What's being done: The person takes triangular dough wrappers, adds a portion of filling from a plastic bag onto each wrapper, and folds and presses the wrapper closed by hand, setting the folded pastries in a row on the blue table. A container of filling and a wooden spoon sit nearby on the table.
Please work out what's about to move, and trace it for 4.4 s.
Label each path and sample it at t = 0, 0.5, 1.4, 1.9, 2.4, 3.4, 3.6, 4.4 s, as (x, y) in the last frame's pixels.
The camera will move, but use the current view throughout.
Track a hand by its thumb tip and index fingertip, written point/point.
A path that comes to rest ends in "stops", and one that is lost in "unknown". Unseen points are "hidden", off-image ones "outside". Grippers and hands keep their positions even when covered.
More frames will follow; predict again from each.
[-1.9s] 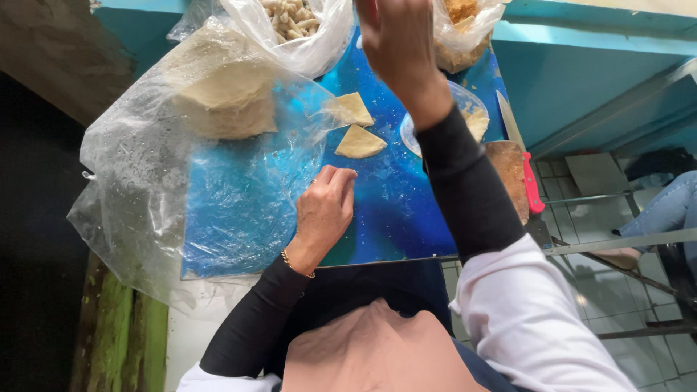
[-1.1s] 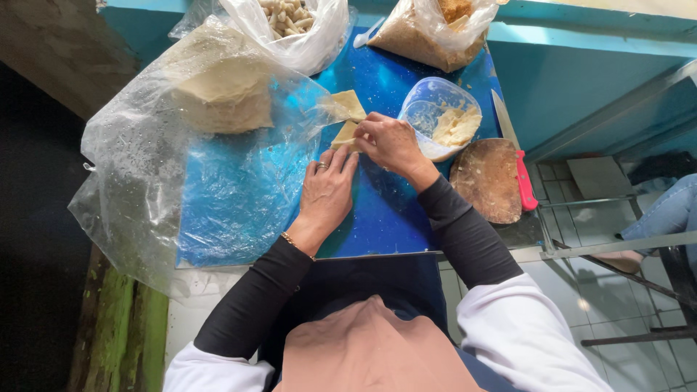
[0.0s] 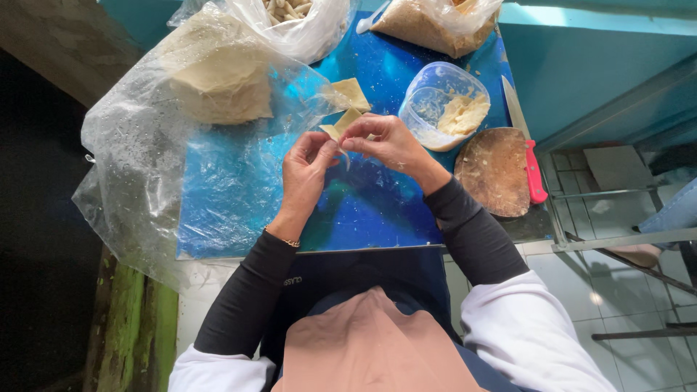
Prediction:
triangular dough wrapper: (334, 137) (337, 144) (314, 138) (349, 156) (378, 226) (383, 203) (383, 203) (375, 203)
triangular dough wrapper: (341, 146) (344, 155) (387, 127) (370, 187) (376, 180) stops
left hand: (332, 141)/(333, 140) (332, 144)/(334, 144) (289, 134)/(289, 129) (341, 164)/(341, 160) (366, 217)/(366, 195) (359, 202)/(364, 197) (360, 201)/(365, 196) (361, 196)/(358, 195)
right hand: (344, 146)/(344, 141) (344, 146)/(346, 143) (396, 125)/(392, 119) (392, 187)/(380, 181) (390, 225)/(385, 218) (453, 152)/(447, 130) (457, 148)/(451, 143) (407, 192)/(373, 183)

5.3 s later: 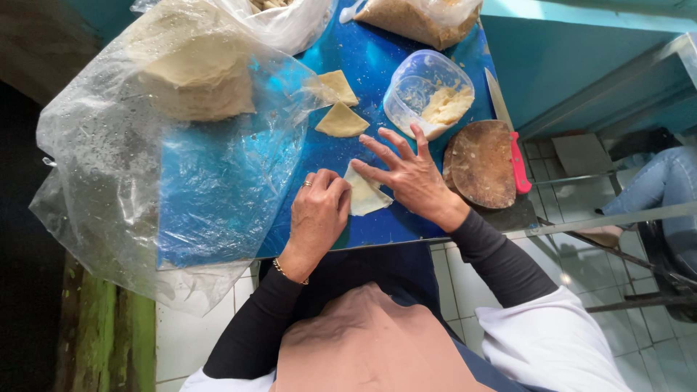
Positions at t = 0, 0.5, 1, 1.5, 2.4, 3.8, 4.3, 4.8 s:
small wooden spoon: hidden hidden hidden hidden (399, 164) (389, 176) hidden hidden
left hand: (347, 192)/(344, 192) (346, 194)/(344, 193) (345, 203)/(344, 195) (345, 212)/(346, 199) (343, 194)/(346, 183) (356, 217)/(353, 202) (356, 227)/(355, 206) (336, 216)/(333, 206)
right hand: (393, 169)/(356, 163) (414, 151)/(394, 148) outside/(457, 1) outside (424, 150)/(420, 154) (413, 160)/(411, 162) outside unknown

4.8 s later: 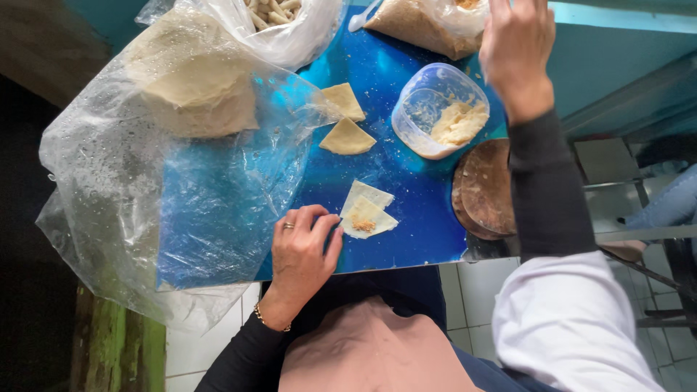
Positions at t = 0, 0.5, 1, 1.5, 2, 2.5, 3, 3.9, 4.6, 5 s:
triangular dough wrapper: (367, 220) (366, 216) (366, 215) (365, 213) (366, 216) (367, 236) (366, 236) (371, 235) (366, 230) (364, 227)
left hand: (341, 232)/(337, 222) (348, 220)/(338, 216) (353, 221)/(345, 217) (352, 232)/(355, 225) (353, 225)/(356, 222) (360, 238)/(359, 237) (358, 237)/(355, 231) (360, 239)/(360, 236) (361, 234)/(357, 229) (358, 229)/(358, 226)

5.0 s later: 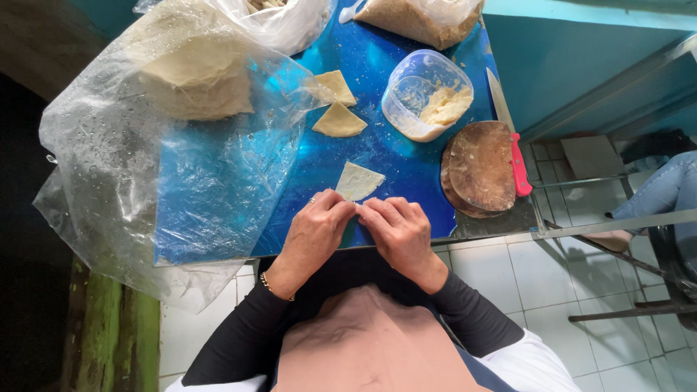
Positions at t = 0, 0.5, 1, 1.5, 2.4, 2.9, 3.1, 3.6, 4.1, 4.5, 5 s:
triangular dough wrapper: (357, 181) (357, 181) (357, 181) (354, 181) (360, 204) stops
small wooden spoon: hidden hidden hidden hidden hidden outside outside (461, 8) (379, 184) (375, 185) (373, 188)
left hand: (351, 213)/(351, 210) (351, 205)/(346, 209) (335, 196)/(330, 187) (347, 187)/(341, 170) (350, 210)/(343, 191) (346, 228)/(346, 224) (347, 226)/(346, 222) (341, 213)/(340, 208) (340, 199)/(341, 187) (348, 215)/(357, 201) (349, 219)/(357, 207)
right hand: (362, 219)/(361, 206) (357, 214)/(358, 202) (313, 4)/outside (356, 166)/(359, 159) outside outside outside (511, 3)/(501, 8) (415, 159)/(407, 164) (406, 165)/(399, 167) (403, 167)/(397, 167)

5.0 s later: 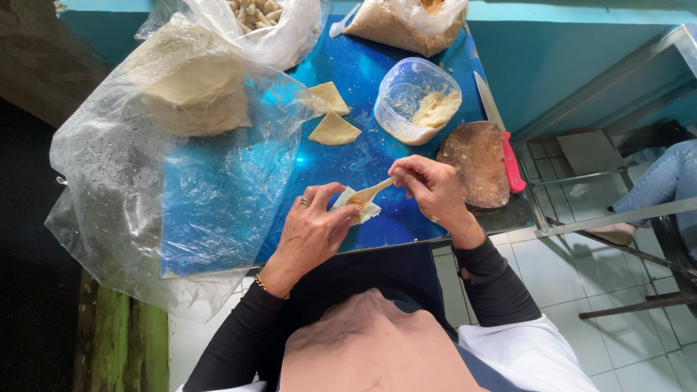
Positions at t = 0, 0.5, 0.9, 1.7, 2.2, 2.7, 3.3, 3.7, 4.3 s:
left hand: (348, 224)/(354, 211) (346, 223)/(347, 210) (353, 219)/(349, 211) (349, 227)/(346, 216) (335, 224)/(329, 217) (340, 216)/(334, 211) (345, 224)/(349, 217) (346, 210)/(345, 208) (344, 208)/(339, 203)
right hand: (397, 170)/(392, 171) (397, 170)/(392, 171) (410, 164)/(404, 167) unknown

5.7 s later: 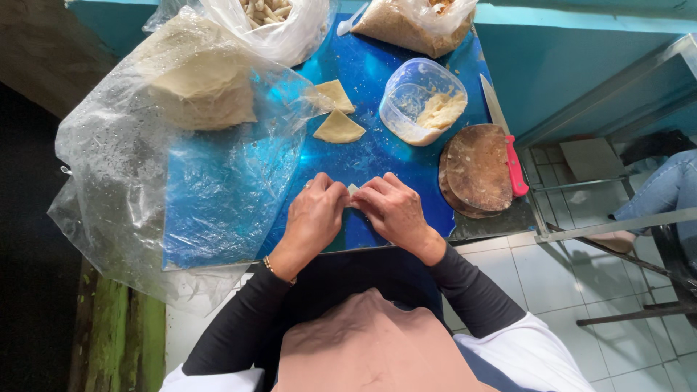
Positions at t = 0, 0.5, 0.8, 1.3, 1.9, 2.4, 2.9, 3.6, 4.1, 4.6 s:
left hand: (347, 200)/(343, 198) (341, 199)/(341, 199) (346, 197)/(344, 194) (341, 183)/(338, 185) (333, 182)/(332, 185) (331, 170)/(334, 163) (339, 115)/(331, 112) (332, 114)/(334, 112) (334, 114)/(329, 107) (337, 118)/(329, 107)
right hand: (357, 205)/(357, 199) (360, 200)/(362, 194) (364, 199)/(357, 189) (351, 191)/(348, 176) (334, 60)/(339, 64) (349, 124)/(350, 121) (345, 115)/(343, 114) (354, 116)/(348, 113) (348, 121)/(346, 112) (347, 119)/(348, 111)

